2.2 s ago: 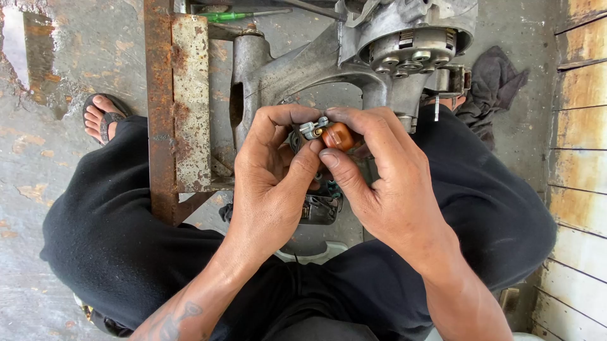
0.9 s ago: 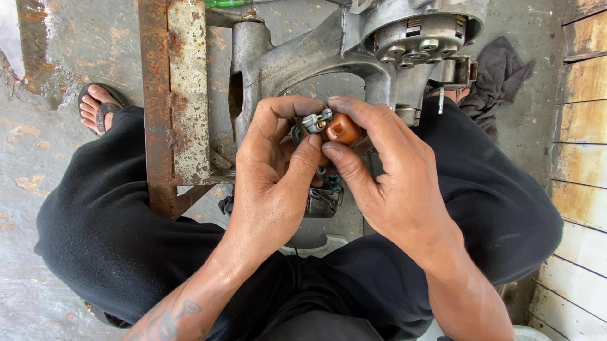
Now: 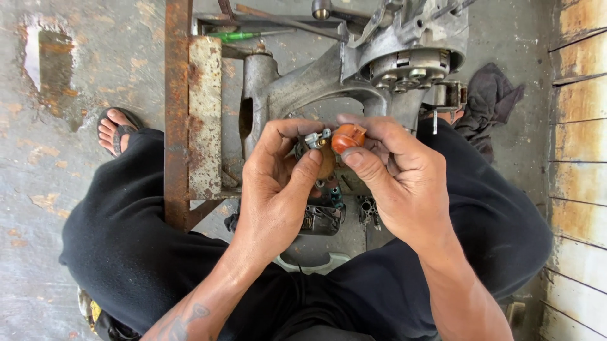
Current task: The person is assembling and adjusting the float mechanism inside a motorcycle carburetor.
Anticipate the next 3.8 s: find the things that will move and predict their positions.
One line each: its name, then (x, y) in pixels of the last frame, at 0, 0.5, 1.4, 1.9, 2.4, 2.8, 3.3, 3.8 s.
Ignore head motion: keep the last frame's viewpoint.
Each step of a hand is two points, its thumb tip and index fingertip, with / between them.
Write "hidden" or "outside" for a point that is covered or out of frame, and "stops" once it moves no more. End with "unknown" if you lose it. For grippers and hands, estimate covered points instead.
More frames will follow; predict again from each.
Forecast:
orange plastic carburetor float: (347, 138) (346, 137) (346, 146) (344, 144) (343, 148) (338, 152) (342, 158) (334, 166)
metal carburetor float cover with brown gasket: (316, 150) (317, 152) (315, 151) (317, 149) (315, 148) (311, 147) (317, 146) (308, 140)
left hand: (317, 157)/(320, 128) (318, 160)/(320, 133) (308, 158)/(319, 130) (310, 147)/(320, 125) (308, 156)/(297, 139) (306, 158)/(298, 146) (319, 160)/(303, 144) (302, 145)/(292, 137)
right hand: (345, 157)/(345, 121) (353, 145)/(338, 122) (357, 149)/(343, 140) (330, 163)/(344, 124) (325, 166)/(346, 135) (322, 170)/(344, 133) (350, 151)/(337, 140) (337, 163)/(328, 151)

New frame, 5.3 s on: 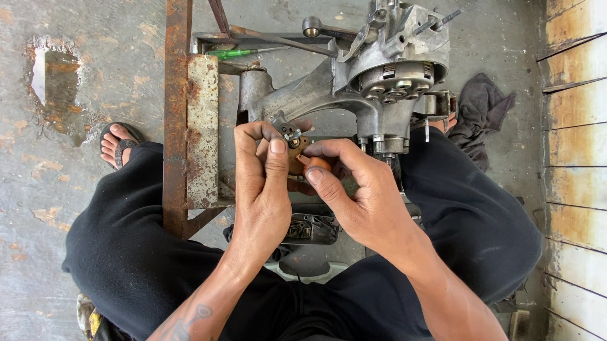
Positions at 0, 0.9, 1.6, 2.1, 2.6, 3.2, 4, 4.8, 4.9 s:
orange plastic carburetor float: (318, 167) (319, 167) (319, 169) (318, 168) (318, 167) (336, 146) (337, 140) (337, 134) (337, 134)
metal carburetor float cover with brown gasket: (292, 144) (294, 143) (296, 144) (297, 144) (297, 142) (309, 146) (318, 145) (321, 148) (322, 148)
left hand: (280, 146)/(282, 140) (283, 147)/(291, 149) (283, 146)/(292, 152) (284, 147)/(294, 153) (287, 147)/(296, 148) (302, 152)/(307, 151) (327, 164)/(323, 156) (331, 164)/(328, 159) (331, 163)/(329, 160)
right hand: (310, 177)/(309, 154) (309, 178)/(307, 153) (310, 178)/(308, 155) (309, 178)/(310, 154) (308, 178)/(312, 152) (348, 133)/(335, 139) (358, 129)/(326, 137) (356, 128)/(331, 141) (357, 127)/(331, 135)

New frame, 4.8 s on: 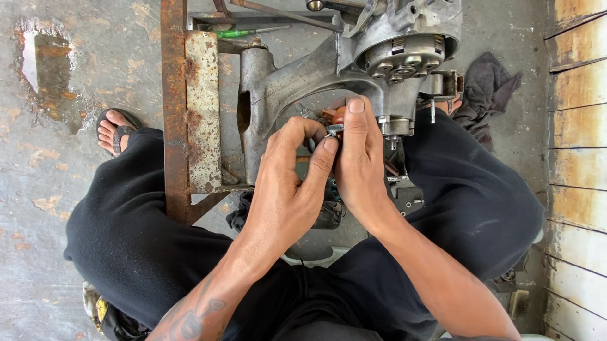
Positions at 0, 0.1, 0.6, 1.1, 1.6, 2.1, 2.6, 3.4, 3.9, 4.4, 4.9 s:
orange plastic carburetor float: (338, 116) (337, 115) (339, 114) (344, 111) (330, 115) (327, 115) (330, 110) (333, 119) (341, 116) (349, 131) (351, 141)
metal carburetor float cover with brown gasket: (321, 130) (321, 130) (325, 128) (331, 130) (316, 131) (313, 130) (305, 126) (310, 139) (309, 137) (312, 138) (313, 140)
left hand: (331, 147)/(328, 142) (331, 146)/(329, 143) (329, 147)/(328, 142) (326, 142)/(310, 120) (328, 145)/(304, 113) (326, 140)/(322, 122) (327, 147)/(311, 107) (323, 156)/(320, 121) (327, 156)/(320, 109) (324, 158)/(324, 109) (313, 158)/(322, 113)
right hand: (358, 108)/(331, 124) (359, 107)/(331, 116) (357, 107)/(336, 114) (367, 100)/(339, 113) (348, 108)/(326, 119) (343, 109)/(320, 117) (337, 109)/(329, 99) (347, 110)/(333, 94) (356, 101)/(342, 93) (359, 97)/(334, 94) (362, 100)/(337, 117)

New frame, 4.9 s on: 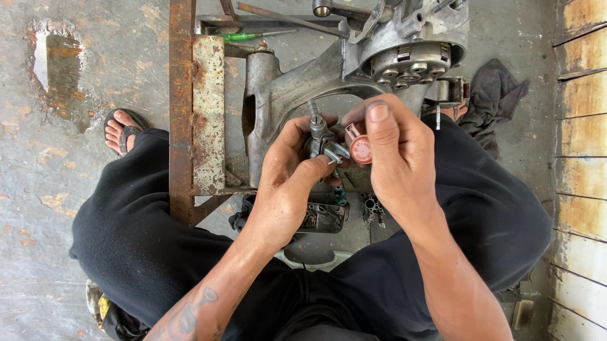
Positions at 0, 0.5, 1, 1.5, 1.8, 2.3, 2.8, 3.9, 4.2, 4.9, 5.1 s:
orange plastic carburetor float: (360, 148) (357, 153) (352, 157) hidden hidden hidden hidden hidden hidden hidden hidden
metal carburetor float cover with brown gasket: (322, 146) (320, 148) (316, 151) (298, 134) (297, 133) (295, 135) (293, 136) (296, 140) (295, 140) (288, 136) (289, 137)
left hand: (323, 163)/(332, 119) (310, 154)/(328, 118) (306, 148)/(324, 124) (283, 137)/(293, 112) (282, 137)/(290, 116) (278, 134)/(292, 115) (273, 131)/(287, 114) (283, 134)/(296, 115) (282, 132)/(295, 114) (277, 131)/(285, 113) (276, 131)/(288, 116)
right hand: (373, 108)/(347, 124) (363, 114)/(334, 133) (355, 121)/(325, 135) (319, 145)/(322, 123) (315, 152)/(318, 133) (305, 168)/(309, 144) (302, 179)/(311, 145) (303, 182)/(308, 151) (301, 180)/(307, 150) (296, 187)/(305, 170) (295, 188)/(310, 172)

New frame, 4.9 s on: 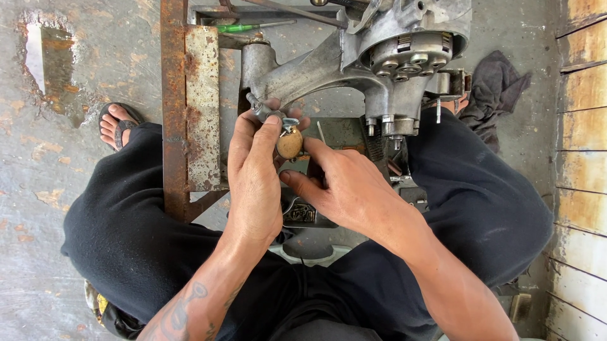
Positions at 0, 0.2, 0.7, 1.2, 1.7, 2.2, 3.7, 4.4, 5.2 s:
orange plastic carburetor float: hidden hidden hidden hidden hidden (357, 148) (348, 152) (357, 112) (342, 121)
metal carburetor float cover with brown gasket: (284, 131) (285, 131) (287, 132) (284, 131) (287, 134) (299, 132) (308, 130) (311, 137) (313, 151)
left hand: (272, 125)/(281, 106) (271, 125)/(284, 109) (279, 123)/(286, 106) (269, 123)/(281, 104) (274, 123)/(286, 108) (301, 130)/(308, 110) (307, 131)/(314, 108) (319, 144)/(316, 115) (331, 168)/(296, 84)
right hand: (292, 183)/(302, 166) (292, 184)/(307, 167) (293, 180)/(306, 163) (296, 175)/(306, 153) (298, 177)/(306, 160) (320, 157)/(353, 155) (320, 157)/(324, 126) (341, 128)/(335, 90) (333, 136)/(345, 104)

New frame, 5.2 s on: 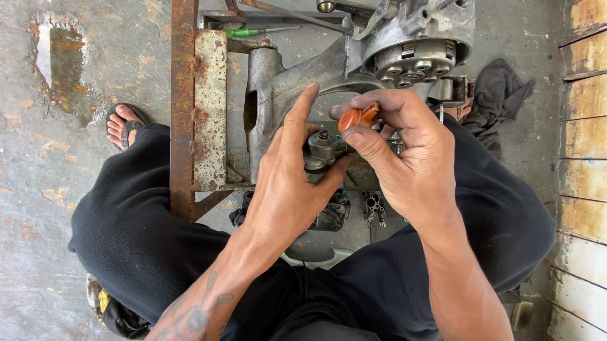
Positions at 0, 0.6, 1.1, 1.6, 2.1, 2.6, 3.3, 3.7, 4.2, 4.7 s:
orange plastic carburetor float: (354, 121) (344, 131) (361, 120) (361, 124) (361, 123) (360, 125) (358, 126) (354, 127) (344, 127) (348, 125)
metal carburetor float cover with brown gasket: (323, 151) (329, 153) (335, 148) (330, 143) (342, 148) (341, 150) (339, 149) (341, 152) (338, 151) (336, 150)
left hand: (341, 168)/(309, 86) (355, 156)/(342, 134) (337, 138)/(348, 138) (353, 156)/(318, 95) (357, 168)/(338, 108) (356, 170)/(344, 105) (353, 169)/(334, 95) (350, 170)/(343, 98) (346, 170)/(340, 98) (340, 168)/(339, 98)
right hand: (345, 136)/(357, 105) (347, 131)/(355, 113) (365, 112)/(376, 98) (363, 118)/(376, 103) (363, 122)/(377, 104) (364, 122)/(376, 108) (366, 119)/(373, 113) (362, 121)/(373, 116) (350, 129)/(362, 104) (350, 130)/(357, 109)

